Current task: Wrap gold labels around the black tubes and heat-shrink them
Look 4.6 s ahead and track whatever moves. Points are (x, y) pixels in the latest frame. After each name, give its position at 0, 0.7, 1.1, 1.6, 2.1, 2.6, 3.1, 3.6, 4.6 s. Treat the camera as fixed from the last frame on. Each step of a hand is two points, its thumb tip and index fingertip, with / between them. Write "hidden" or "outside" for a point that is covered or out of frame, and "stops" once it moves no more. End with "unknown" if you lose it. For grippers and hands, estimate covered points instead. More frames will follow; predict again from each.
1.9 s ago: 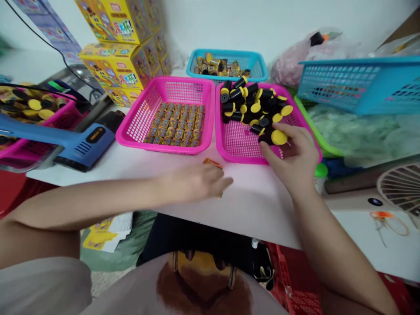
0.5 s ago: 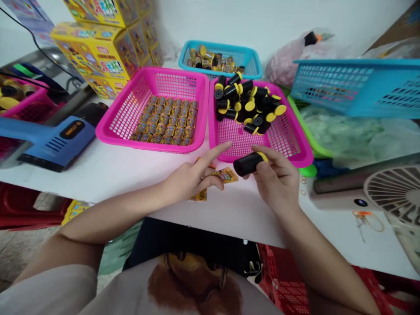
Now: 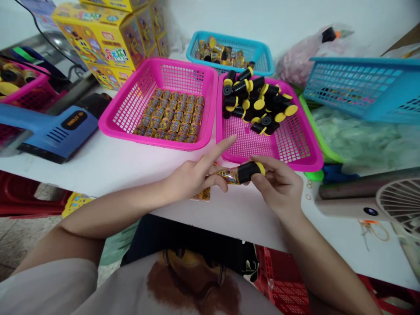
black tube with yellow cap: (249, 171) (228, 174) (226, 179) (222, 184) (218, 190) (197, 86) (199, 90) (201, 94) (201, 94)
black tube with yellow cap: hidden hidden hidden hidden hidden (260, 124) (257, 135) (272, 130) (265, 143)
gold label sleeve: (228, 175) (221, 174) (221, 181) (218, 187) (213, 192) (195, 87) (198, 91) (201, 95) (201, 95)
left hand: (230, 182)/(233, 138) (232, 187)/(232, 141) (237, 199)/(227, 144) (234, 200)/(238, 156) (236, 216)/(246, 161) (205, 101)/(204, 91) (206, 92)/(203, 95) (216, 154)/(228, 153) (243, 170)/(222, 168)
right hand: (249, 177)/(250, 159) (245, 172)/(241, 180) (221, 191)/(225, 174) (223, 195)/(212, 190) (225, 211)/(217, 203) (255, 131)/(254, 124) (258, 141)/(248, 128) (270, 138)/(273, 124) (264, 149)/(273, 138)

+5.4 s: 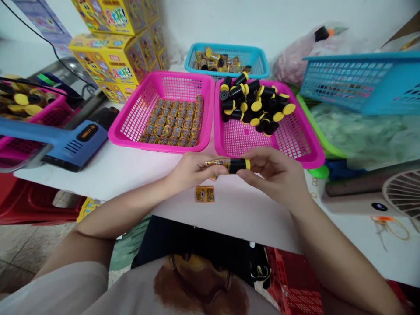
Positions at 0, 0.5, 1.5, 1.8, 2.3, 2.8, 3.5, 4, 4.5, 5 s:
black tube with yellow cap: (236, 164) (222, 164) (218, 174) (221, 160) (192, 85) (193, 90) (195, 101) stops
black tube with yellow cap: hidden hidden hidden hidden (268, 129) (282, 126) (285, 149) (278, 154) (262, 164) (239, 171)
gold label sleeve: (217, 164) (218, 165) (215, 178) (218, 162) (192, 86) (193, 91) (195, 102) stops
gold label sleeve: hidden hidden hidden hidden hidden hidden hidden (225, 196) (235, 174) (220, 171)
small stack of flat gold labels: (205, 193) (205, 193) (205, 193) (205, 193) (205, 193) (205, 193) (198, 214) (203, 215) stops
left hand: (232, 171)/(225, 174) (232, 177)/(216, 133) (236, 186)/(227, 153) (235, 179)/(229, 151) (203, 84)/(194, 80) (209, 83)/(204, 89) (193, 233)/(203, 219) (230, 196)/(232, 190) (235, 184)/(238, 164) (236, 187)/(237, 162)
right hand: (237, 173)/(243, 159) (220, 187)/(222, 168) (223, 181)/(221, 174) (225, 171)/(225, 167) (264, 136)/(260, 131) (268, 130)/(270, 124) (272, 147)/(281, 144) (278, 159)/(294, 161) (274, 162)/(280, 174) (240, 180)/(263, 191)

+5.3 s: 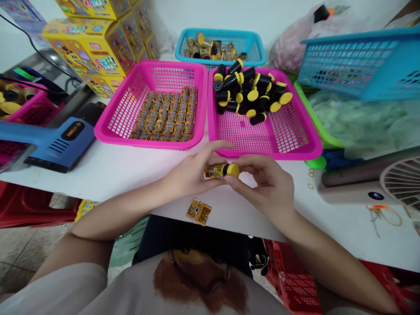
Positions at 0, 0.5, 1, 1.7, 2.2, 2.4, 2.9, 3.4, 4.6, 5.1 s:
black tube with yellow cap: (223, 170) (215, 163) (217, 176) (183, 59) (178, 72) (175, 78) (170, 91) stops
black tube with yellow cap: (258, 118) (258, 118) (258, 118) (258, 118) (258, 118) (257, 115) (265, 112) (277, 133) (249, 167) (227, 169)
gold label sleeve: (215, 171) (211, 165) (215, 178) (182, 60) (177, 74) (175, 79) (170, 92) stops
gold label sleeve: hidden hidden hidden hidden hidden hidden hidden hidden (226, 171) (217, 169)
small stack of flat gold labels: (199, 211) (199, 211) (199, 211) (199, 211) (199, 211) (199, 211) (196, 203) (199, 181) stops
left hand: (229, 181)/(233, 148) (236, 178)/(221, 132) (230, 187)/(230, 147) (199, 81)/(185, 73) unknown
right hand: (227, 177)/(233, 168) (216, 183)/(222, 158) (221, 187)/(213, 176) (270, 139)/(269, 135) (256, 133)/(257, 130) (246, 121)/(254, 118) (252, 123)/(258, 109) (264, 143)/(268, 129) (260, 168)/(252, 150) (234, 178)/(234, 161)

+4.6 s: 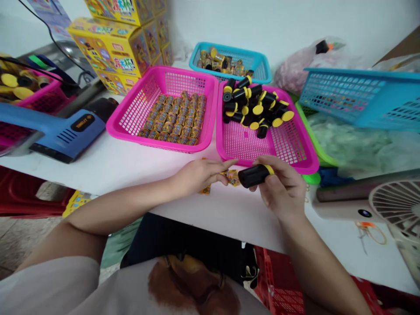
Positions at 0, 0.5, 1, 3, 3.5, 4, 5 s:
black tube with yellow cap: (255, 175) (233, 175) (234, 183) hidden hidden hidden hidden
black tube with yellow cap: (263, 129) (263, 129) (263, 129) (262, 128) (263, 134) (287, 130) (272, 136)
small stack of flat gold labels: (205, 190) (205, 190) (205, 190) (205, 190) (205, 190) (205, 190) (201, 203)
left hand: (227, 177)/(240, 162) (233, 187)/(241, 143) (234, 198)/(236, 141) (189, 89)/(188, 86) unknown
right hand: (265, 176)/(259, 160) (238, 184)/(241, 168) (240, 189)/(241, 173) (254, 133)/(258, 131) (258, 144)/(270, 129) (283, 141)/(305, 124) (282, 138)/(289, 130)

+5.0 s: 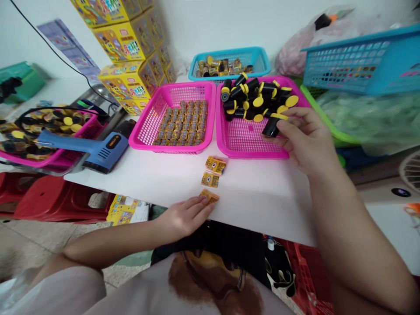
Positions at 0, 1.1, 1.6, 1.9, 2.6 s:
black tube with yellow cap: (274, 125) (239, 150) (227, 157) (222, 158) hidden
gold label sleeve: hidden (226, 163) (217, 159) (213, 160) hidden
left hand: (198, 215)/(212, 207) (225, 167)/(222, 132) (228, 170)/(221, 127) (228, 171)/(223, 131) (225, 167)/(238, 153)
right hand: (274, 125)/(285, 116) (245, 147)/(243, 141) (227, 171)/(236, 151) (229, 166)/(230, 151) (226, 165)/(233, 159)

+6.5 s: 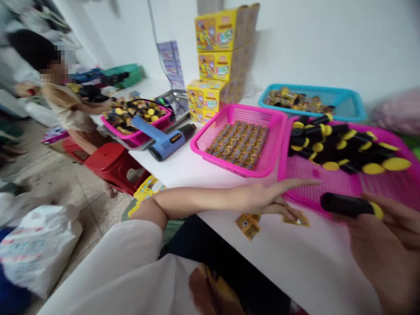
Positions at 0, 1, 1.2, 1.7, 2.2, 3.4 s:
black tube with yellow cap: (350, 207) (289, 206) (291, 205) (297, 210) (284, 210) hidden
gold label sleeve: (296, 217) (279, 203) (283, 203) (291, 212) (277, 211) hidden
left hand: (294, 218)/(310, 181) (289, 223)/(305, 172) (290, 220)/(309, 195) (313, 233)/(281, 192) (299, 235)/(289, 200) (259, 103)/(254, 106)
right hand: (344, 210)/(363, 195) (291, 218)/(297, 205) (295, 214)/(308, 201) (281, 219)/(307, 206) (276, 222)/(277, 215) (323, 169)/(325, 166)

